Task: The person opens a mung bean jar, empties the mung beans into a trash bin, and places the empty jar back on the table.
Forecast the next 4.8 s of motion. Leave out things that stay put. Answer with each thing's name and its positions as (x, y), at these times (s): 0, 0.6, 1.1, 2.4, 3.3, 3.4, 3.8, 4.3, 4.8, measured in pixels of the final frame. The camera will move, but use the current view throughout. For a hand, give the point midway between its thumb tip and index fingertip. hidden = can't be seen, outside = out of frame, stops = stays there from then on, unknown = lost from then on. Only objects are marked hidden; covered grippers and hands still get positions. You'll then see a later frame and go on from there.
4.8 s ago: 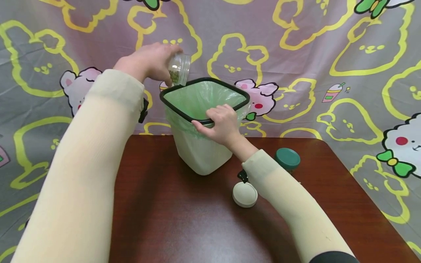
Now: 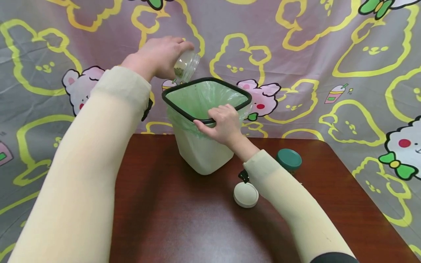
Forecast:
clear open jar: (184, 64) (183, 64) (184, 67) (184, 71) (183, 70) (183, 70) (183, 69) (182, 71) (184, 73)

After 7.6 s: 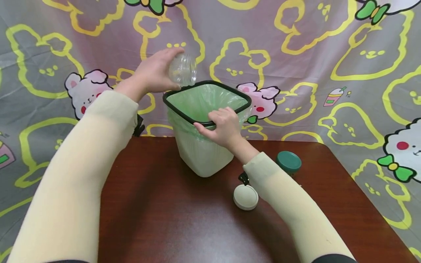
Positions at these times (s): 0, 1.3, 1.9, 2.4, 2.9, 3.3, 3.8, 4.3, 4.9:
clear open jar: (180, 70) (159, 64) (147, 75) (140, 105) (143, 135) (147, 147) (150, 160) (146, 165) (147, 168)
left hand: (182, 68) (164, 61) (150, 70) (142, 99) (143, 132) (147, 145) (152, 158) (144, 165) (146, 169)

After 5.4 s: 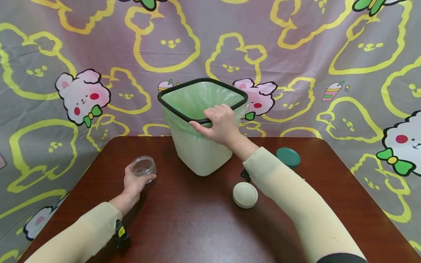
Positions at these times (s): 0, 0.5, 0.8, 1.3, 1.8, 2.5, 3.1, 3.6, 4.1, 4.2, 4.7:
jar with teal lid: (287, 161) (287, 161) (287, 161) (287, 161) (287, 161) (287, 161) (287, 161) (287, 161) (283, 164) (283, 164) (275, 162)
left hand: (143, 170) (137, 165) (139, 154) (149, 147) (157, 149) (173, 159) (184, 169) (193, 179) (200, 182) (201, 183) (215, 182)
right hand: (201, 124) (201, 124) (198, 123) (223, 107) (257, 111) (280, 141) (284, 154) (280, 155) (280, 155) (280, 155) (272, 153)

